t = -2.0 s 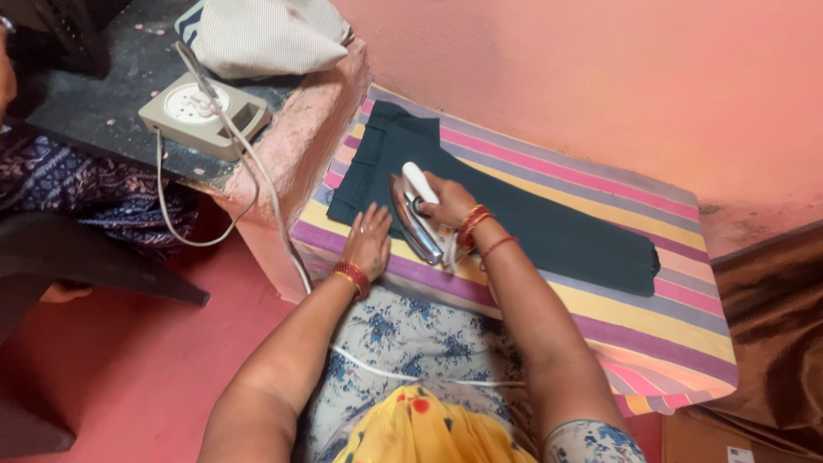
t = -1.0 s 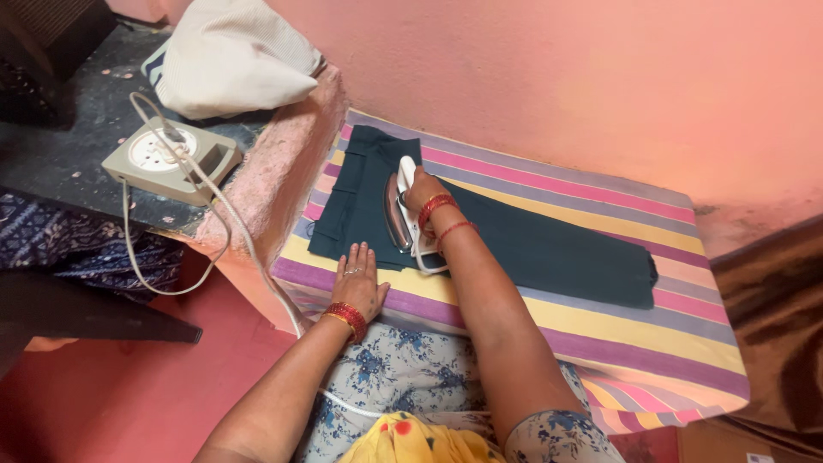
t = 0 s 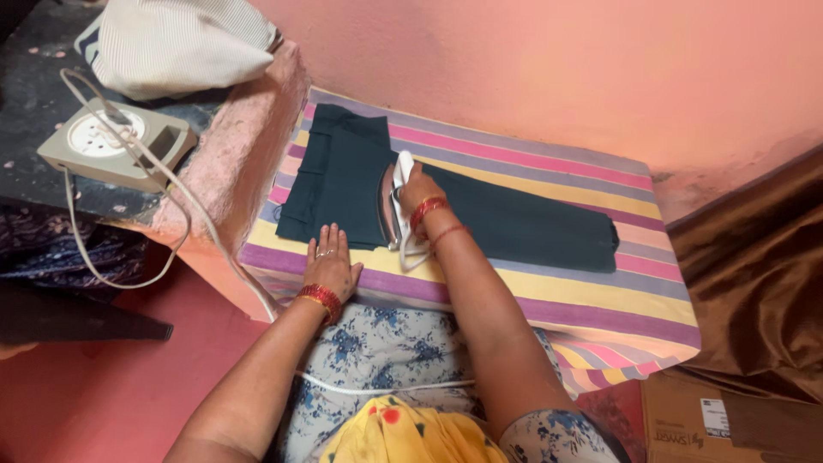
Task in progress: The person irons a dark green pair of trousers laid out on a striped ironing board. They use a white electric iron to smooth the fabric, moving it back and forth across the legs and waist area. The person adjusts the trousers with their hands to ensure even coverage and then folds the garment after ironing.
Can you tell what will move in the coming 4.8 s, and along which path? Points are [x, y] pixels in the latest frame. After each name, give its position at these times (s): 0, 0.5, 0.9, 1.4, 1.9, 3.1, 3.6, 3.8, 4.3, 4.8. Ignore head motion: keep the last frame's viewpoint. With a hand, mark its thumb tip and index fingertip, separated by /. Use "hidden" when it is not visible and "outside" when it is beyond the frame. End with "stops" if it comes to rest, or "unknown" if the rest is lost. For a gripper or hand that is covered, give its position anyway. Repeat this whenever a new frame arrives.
white and chrome electric iron: [399, 203] [416, 198] [427, 194] [473, 210] [534, 226] [599, 247] [608, 252] [608, 244] [598, 259] [580, 258]
right hand: [406, 188]/[418, 170] [424, 182]/[431, 168] [434, 180]/[443, 166] [483, 198]/[494, 182] [544, 213]/[558, 201] [609, 237]/[628, 225] [622, 240]/[634, 234] [620, 234]/[633, 225] [618, 263]/[611, 232] [598, 252]/[587, 230]

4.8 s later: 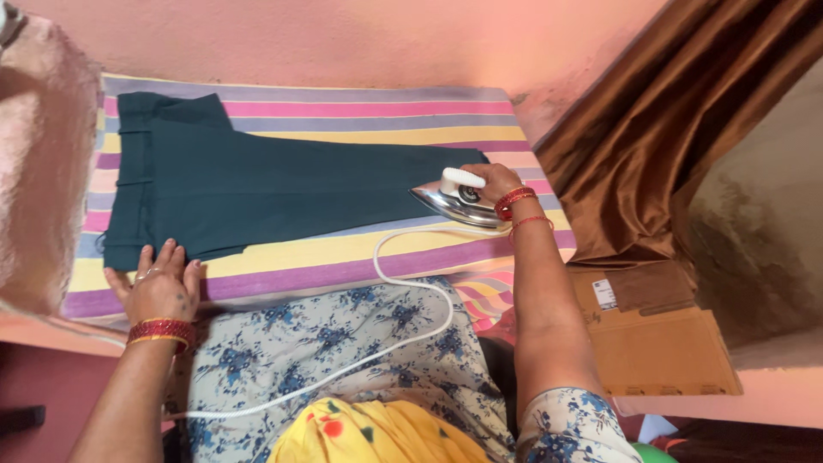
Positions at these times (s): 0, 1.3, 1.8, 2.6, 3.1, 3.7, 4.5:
white and chrome electric iron: [460, 199] [321, 229] [294, 235] [290, 241] [294, 232] [297, 224] [298, 244]
left hand: [195, 266]/[181, 251] [165, 280]/[166, 262] [163, 280]/[165, 262] [165, 282]/[159, 263] [229, 278]/[208, 244] stops
right hand: [474, 189]/[460, 170] [315, 216]/[314, 199] [286, 224]/[287, 205] [284, 228]/[282, 208] [289, 220]/[289, 201] [285, 205]/[293, 186] [286, 229]/[286, 207]

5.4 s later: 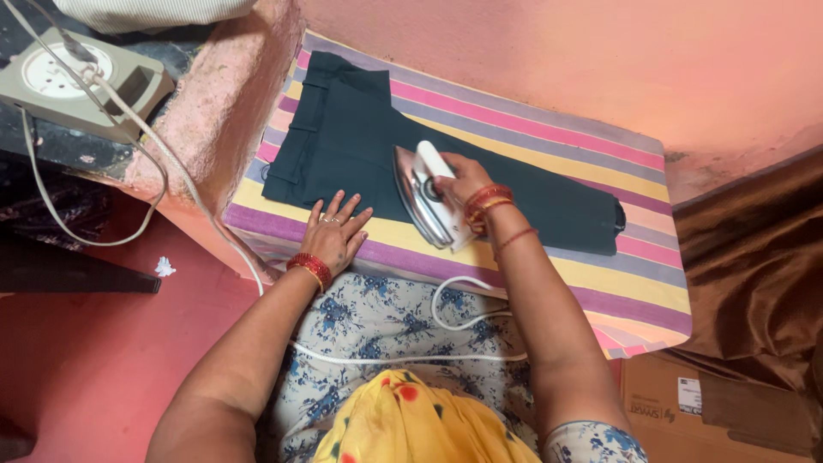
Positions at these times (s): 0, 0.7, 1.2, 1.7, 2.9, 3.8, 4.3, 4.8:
white and chrome electric iron: [428, 195] [417, 150] [414, 160] [443, 170] [503, 189] [581, 218] [570, 232] [480, 220]
left hand: [365, 235]/[369, 213] [362, 236]/[368, 211] [362, 236]/[368, 210] [362, 236]/[368, 210] [365, 230]/[371, 204] [367, 229]/[374, 203] [362, 233]/[368, 205] [317, 210]/[314, 192]
right hand: [433, 179]/[431, 163] [413, 122]/[411, 127] [415, 132]/[417, 136] [444, 140]/[442, 142] [507, 161]/[506, 163] [596, 194]/[592, 199] [575, 219]/[576, 195] [484, 208]/[482, 183]

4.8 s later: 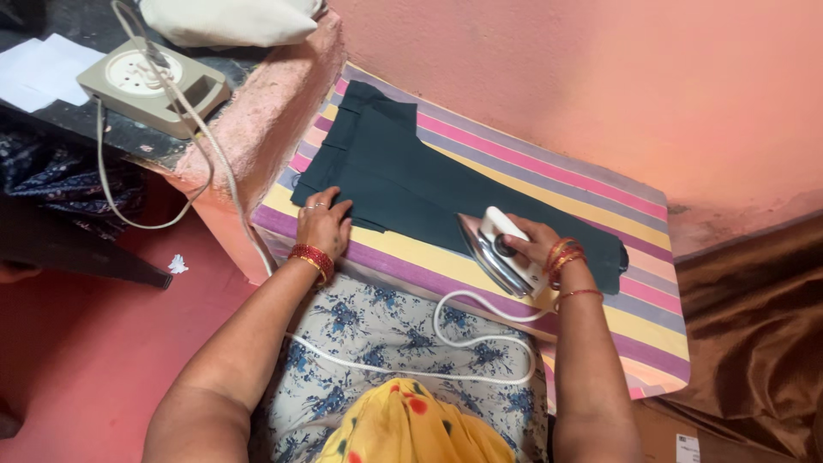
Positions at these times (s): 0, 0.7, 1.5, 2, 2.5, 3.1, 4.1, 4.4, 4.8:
white and chrome electric iron: [499, 251] [451, 231] [381, 201] [374, 205] [390, 223] [390, 166] [453, 209] [500, 221] [558, 242]
left hand: [349, 222]/[349, 205] [337, 205]/[337, 202] [309, 196]/[317, 189] [304, 194]/[313, 188] [317, 207]/[328, 181] [361, 231]/[362, 213] [360, 233]/[365, 215] [363, 231]/[367, 213] [368, 230]/[371, 213]
right hand: [504, 240]/[503, 217] [455, 219]/[451, 197] [382, 192]/[372, 168] [374, 197]/[366, 171] [392, 211]/[384, 187] [390, 151]/[391, 132] [457, 194]/[467, 182] [505, 207]/[516, 202] [568, 230]/[581, 227]

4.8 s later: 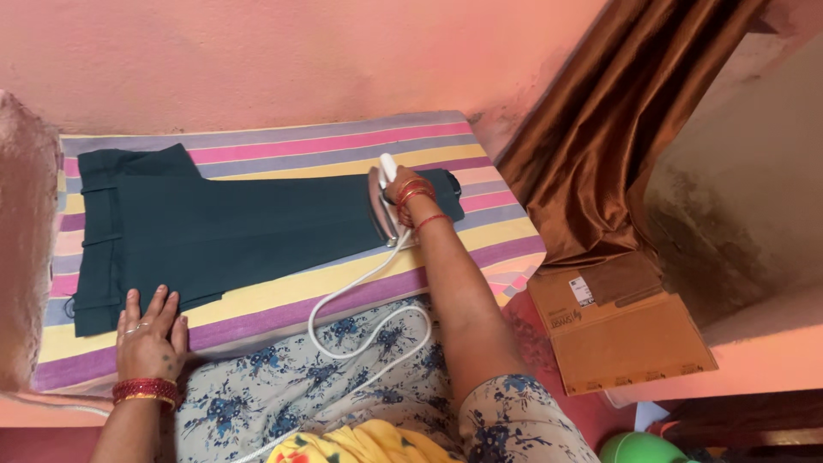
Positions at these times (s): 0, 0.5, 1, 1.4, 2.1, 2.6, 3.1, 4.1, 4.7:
white and chrome electric iron: [388, 202] [427, 215] [498, 217] [516, 193] [522, 223] stops
dark green trousers: [257, 229] [257, 229] [257, 229] [257, 229] [257, 229] [257, 229] [257, 229] [256, 228] [258, 209]
left hand: [182, 315]/[176, 294] [174, 317]/[169, 298] [165, 317]/[158, 303] [162, 313]/[163, 290] [167, 320]/[160, 296] [162, 322]/[157, 298] [167, 321]/[158, 297] [156, 261]/[143, 255] [251, 248]/[235, 213]
right hand: [388, 187]/[399, 177] [427, 200]/[436, 190] [494, 216]/[504, 214] [517, 212]/[531, 213] [514, 230]/[541, 221] [513, 221]/[520, 220] [511, 237]/[545, 231] [349, 289]/[350, 282] [323, 217]/[319, 217]

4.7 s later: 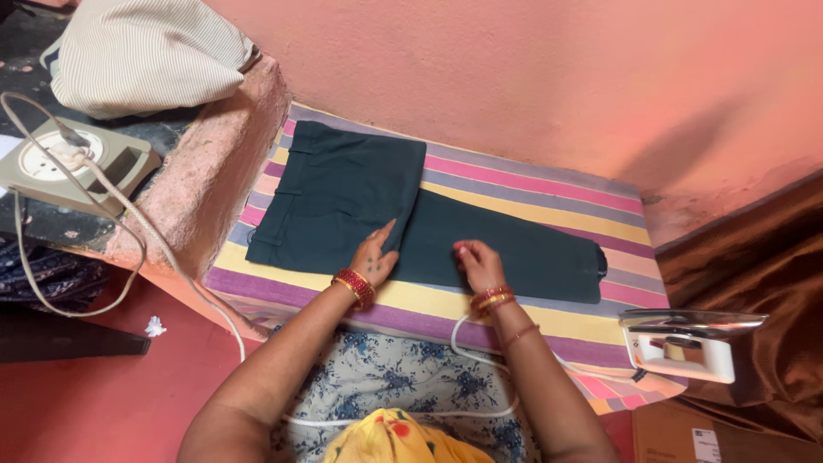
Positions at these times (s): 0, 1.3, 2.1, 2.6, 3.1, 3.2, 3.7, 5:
dark green trousers: [418, 225] [427, 248] [421, 213] [444, 108] [451, 218] [454, 205] [464, 144] [448, 224]
left hand: [393, 253]/[393, 218] [328, 176]/[330, 161] [287, 116]/[290, 99] [287, 28]/[288, 37] [286, 212]/[293, 212] [280, 191]/[282, 191] [290, 52]/[301, 41] [264, 259]/[281, 238]
right hand: [461, 250]/[457, 248] [454, 231]/[462, 217] [532, 210]/[532, 199] [638, 159]/[640, 151] [593, 255]/[599, 251] [605, 233]/[608, 232] [675, 169]/[676, 166] [603, 268]/[629, 258]

